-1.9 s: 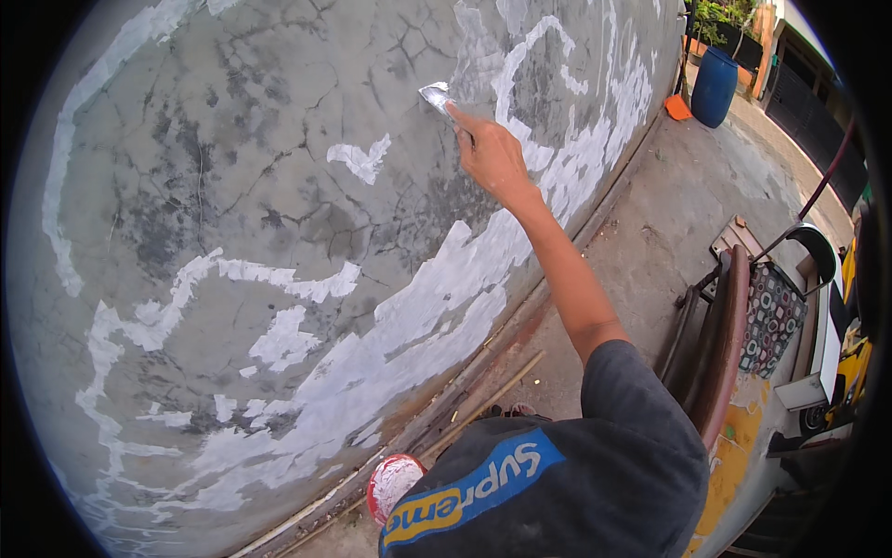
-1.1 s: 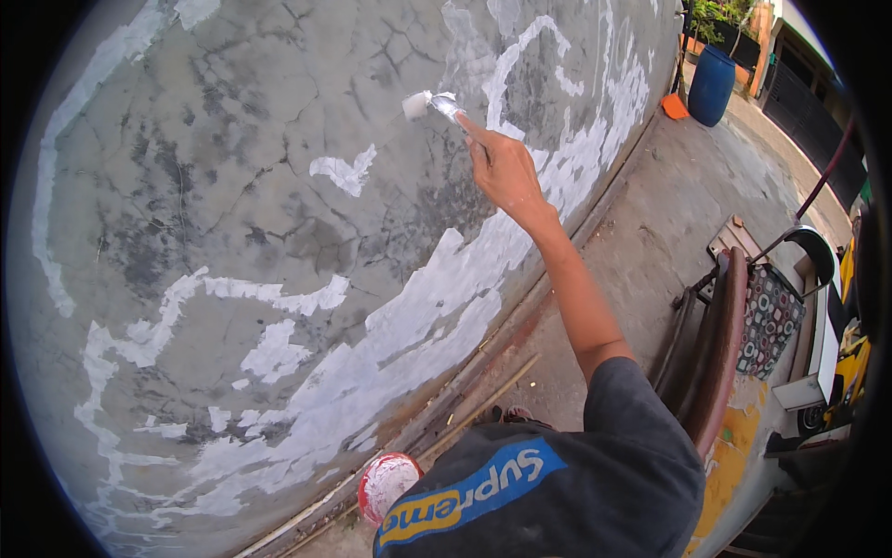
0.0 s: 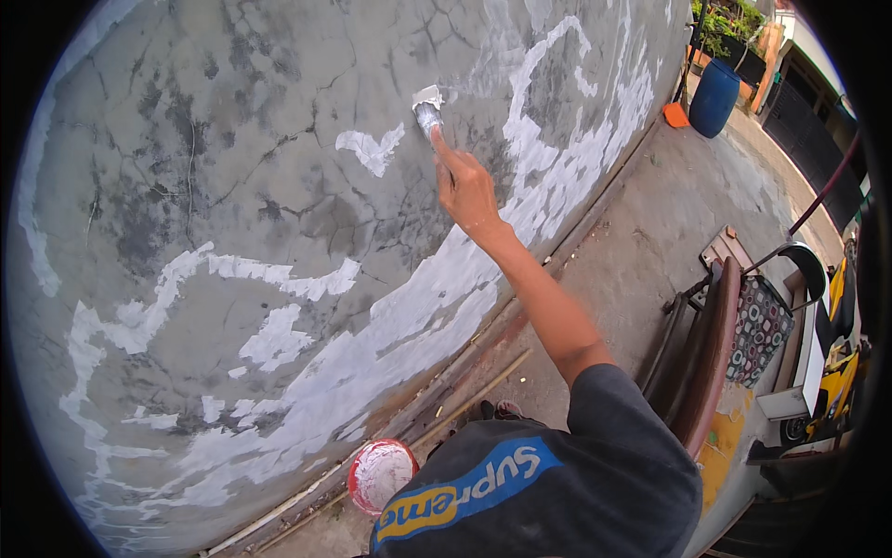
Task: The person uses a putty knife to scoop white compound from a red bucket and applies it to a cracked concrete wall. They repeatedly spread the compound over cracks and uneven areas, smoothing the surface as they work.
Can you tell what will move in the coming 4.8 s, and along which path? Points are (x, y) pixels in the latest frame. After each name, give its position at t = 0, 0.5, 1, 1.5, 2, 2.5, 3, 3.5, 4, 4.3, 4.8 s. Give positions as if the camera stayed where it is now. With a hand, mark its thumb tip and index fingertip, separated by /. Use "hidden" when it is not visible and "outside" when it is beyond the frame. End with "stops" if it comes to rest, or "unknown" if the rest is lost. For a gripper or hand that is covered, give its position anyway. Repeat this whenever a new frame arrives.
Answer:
narrow putty knife with yellow handle: (433, 131) (447, 131) (438, 145) (450, 134) (469, 129) (475, 128) (480, 114) (475, 120) (517, 83) (477, 18) (501, 7)
red bucket of white compound: (383, 477) (381, 469) (393, 461) (392, 458) (429, 422) (435, 421) (432, 422) (430, 420) (429, 416) stops
left hand: (402, 462)/(400, 455) (402, 463)/(399, 457) (403, 467)/(401, 461) (407, 473)/(404, 467) (428, 460)/(431, 458) (436, 459)/(435, 454) (433, 461)/(433, 455) (427, 456)/(430, 451) (427, 450)/(426, 446) (428, 444)/(424, 441) (438, 454)/(427, 447)
right hand: (440, 164)/(432, 130) (463, 156)/(448, 128) (458, 176)/(442, 146) (471, 160)/(453, 129) (486, 153)/(471, 125) (502, 151)/(476, 127) (507, 138)/(482, 113) (498, 138)/(478, 112) (521, 77)/(510, 59) (466, 38)/(478, 14) (506, 14)/(497, 8)

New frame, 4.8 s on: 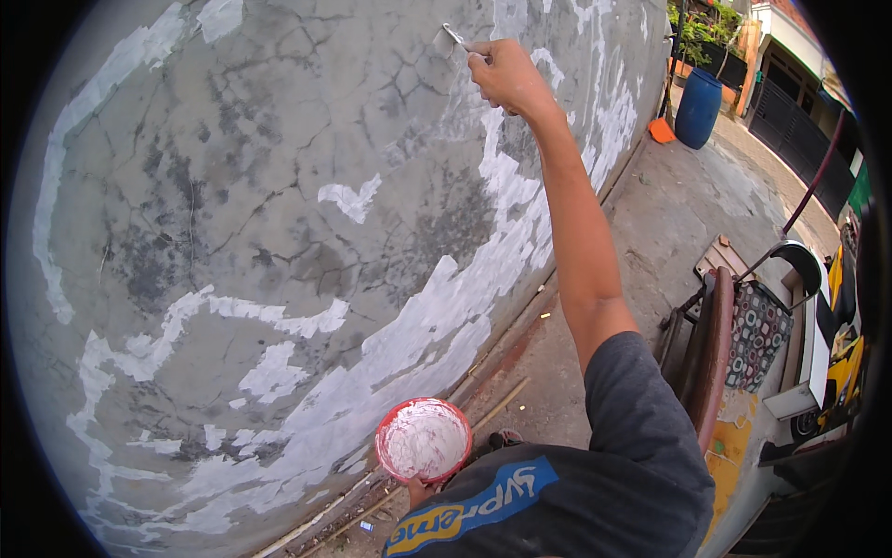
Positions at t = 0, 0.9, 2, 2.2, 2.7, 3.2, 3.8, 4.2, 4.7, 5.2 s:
narrow putty knife with yellow handle: (470, 50) (443, 44) (437, 82) (449, 32) outside (465, 3) outside (468, 10) (488, 1) (471, 4)
red bucket of white compound: (424, 441) (428, 436) (431, 433) (430, 431) (430, 430) (432, 426) stops
left hand: (437, 481)/(427, 475) (443, 474)/(432, 472) (443, 477)/(438, 469) (435, 464)/(434, 464) (440, 468)/(431, 467) (443, 465)/(434, 460) (438, 460)/(438, 454) (433, 460)/(435, 455) (432, 464)/(437, 461) (435, 458)/(438, 452)
right hand: (474, 57)/(467, 50) (444, 57)/(441, 32) (452, 90)/(441, 70) (451, 48)/(444, 32) (460, 10)/outside (473, 18)/(464, 6) (460, 15)/(452, 3) (470, 30)/(462, 12) (491, 15)/outside (484, 24)/(472, 8)

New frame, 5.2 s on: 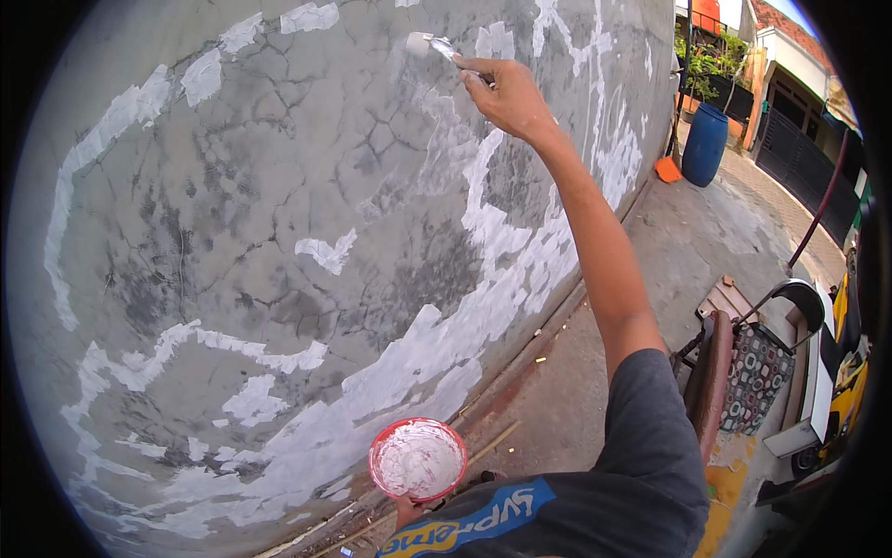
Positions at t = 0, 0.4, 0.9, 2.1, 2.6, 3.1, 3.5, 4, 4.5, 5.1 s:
narrow putty knife with yellow handle: (453, 56) (449, 81) (449, 49) (471, 61) (474, 54) (480, 53) (481, 66) (493, 58) (492, 190) (504, 195)
red bucket of white compound: (418, 460) (424, 459) (426, 460) (424, 459) (422, 459) (429, 449) (426, 453) (425, 448) (431, 440) (448, 401)
left hand: (415, 494)/(418, 489) (423, 492)/(426, 488) (427, 495)/(430, 491) (422, 493)/(425, 487) (423, 493)/(426, 488) (433, 488)/(433, 482) (423, 486)/(425, 482) (422, 484)/(424, 480) (428, 479)/(430, 472) (436, 455)/(439, 445)
right hand: (464, 77)/(455, 59) (463, 96)/(448, 77) (464, 70)/(451, 50) (489, 77)/(473, 55) (483, 76)/(474, 54) (487, 77)/(480, 58) (496, 86)/(485, 70) (501, 73)/(491, 56) (506, 211)/(494, 192) (517, 209)/(502, 195)

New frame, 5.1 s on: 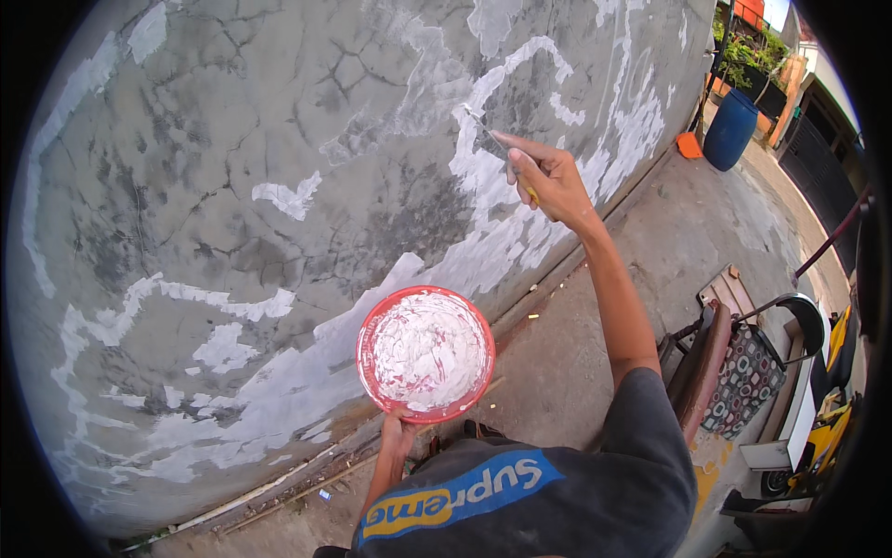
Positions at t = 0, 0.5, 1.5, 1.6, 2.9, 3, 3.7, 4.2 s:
narrow putty knife with yellow handle: (496, 141) (467, 51) (493, 33) (491, 26) (468, 374) (469, 379) (475, 387) (491, 381)
red bucket of white compound: (425, 354) (413, 368) (425, 372) (424, 371) (393, 363) (392, 366) (387, 384) (392, 390)
left hand: (407, 411)/(411, 400) (400, 421)/(404, 409) (408, 424)/(412, 413) (408, 422)/(412, 411) (386, 424)/(381, 410) (383, 428)/(375, 413) (382, 444)/(367, 427) (390, 451)/(374, 432)
right hand: (510, 158)/(495, 140) (467, 73)/(468, 49) (487, 52)/(486, 33) (485, 46)/(485, 28) (487, 381)/(466, 369) (490, 387)/(466, 375) (482, 384)/(480, 388) (492, 377)/(499, 381)

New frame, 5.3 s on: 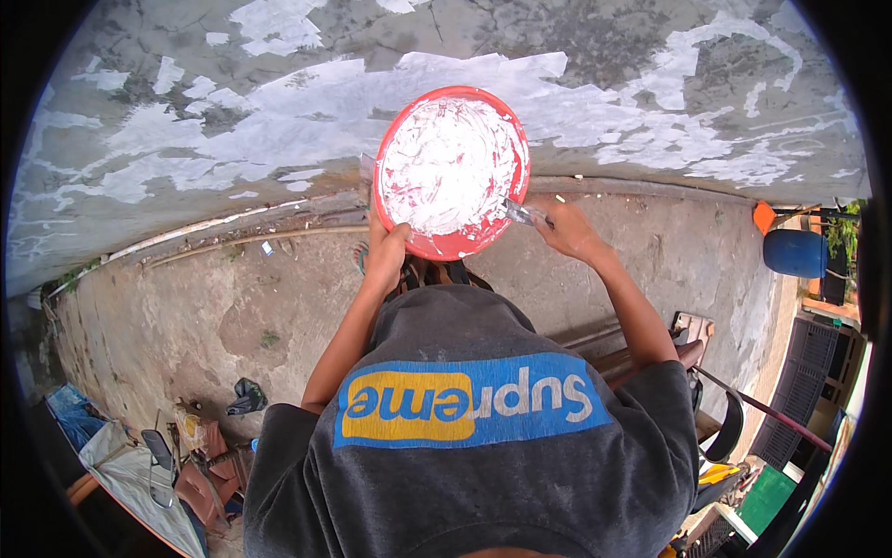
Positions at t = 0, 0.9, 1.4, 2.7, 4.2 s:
narrow putty knife with yellow handle: (528, 216) (455, 232) (461, 227) hidden (500, 241)
red bucket of white compound: (452, 173) (467, 182) (475, 191) (400, 180) (442, 180)
wide metal scraper: (368, 173) (386, 174) (396, 177) hidden (362, 160)
left hand: (405, 227)/(388, 193) (421, 237)/(400, 183) (424, 242)/(412, 189) (358, 219)/(369, 207) (379, 222)/(376, 173)
right hand: (533, 218)/(525, 204) (472, 236)/(461, 228) (480, 229)/(479, 225) outside (506, 250)/(496, 226)

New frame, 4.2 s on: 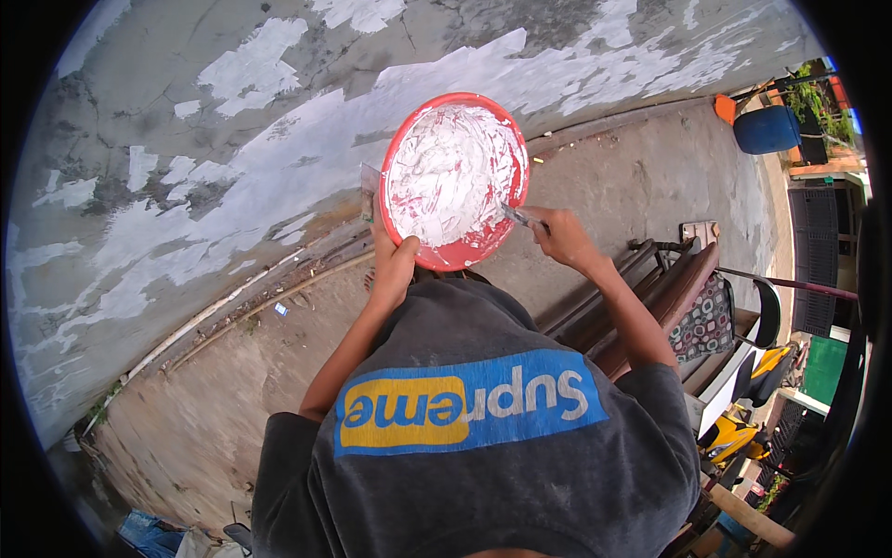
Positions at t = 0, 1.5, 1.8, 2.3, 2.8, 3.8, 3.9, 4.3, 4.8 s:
narrow putty knife with yellow handle: (525, 219) outside outside outside hidden hidden hidden hidden outside
red bucket of white compound: (454, 181) (404, 196) (407, 194) (427, 193) (419, 193) (430, 188) (435, 191) (432, 189) (413, 202)
left hand: (411, 242)/(387, 196) (380, 252)/(372, 228) (384, 249)/(377, 227) (398, 246)/(390, 221) (391, 248)/(382, 222) (399, 243)/(393, 219) (401, 244)/(395, 220) (399, 242)/(395, 218) (374, 252)/(372, 223)
right hand: (533, 225)/(517, 207) outside outside outside unknown

